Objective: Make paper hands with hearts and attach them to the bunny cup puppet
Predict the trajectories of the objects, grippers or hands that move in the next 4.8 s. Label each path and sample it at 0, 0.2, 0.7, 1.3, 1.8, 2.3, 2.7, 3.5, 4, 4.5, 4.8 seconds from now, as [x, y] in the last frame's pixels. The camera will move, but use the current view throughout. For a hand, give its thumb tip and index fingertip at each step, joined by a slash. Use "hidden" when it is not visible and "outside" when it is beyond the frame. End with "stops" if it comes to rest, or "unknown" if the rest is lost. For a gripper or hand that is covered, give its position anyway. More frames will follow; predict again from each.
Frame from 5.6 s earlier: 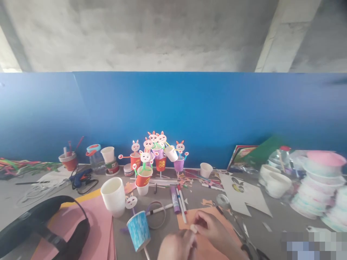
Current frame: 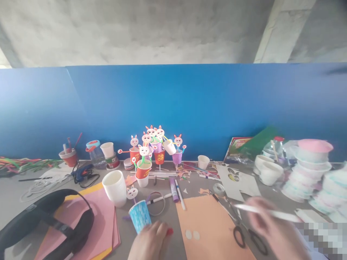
white marker with red end: hidden [218, 234] [210, 228] [203, 227] [201, 229] stops
red marker cap: hidden [167, 212] [167, 222] stops

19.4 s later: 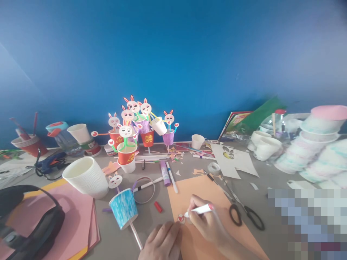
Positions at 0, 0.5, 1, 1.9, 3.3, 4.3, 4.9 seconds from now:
right hand: [189, 212]/[195, 217] [189, 212]/[195, 217] [189, 212]/[195, 217] [187, 216]/[193, 220] [189, 215]/[194, 220] [189, 214]/[195, 219] [189, 205]/[193, 212]

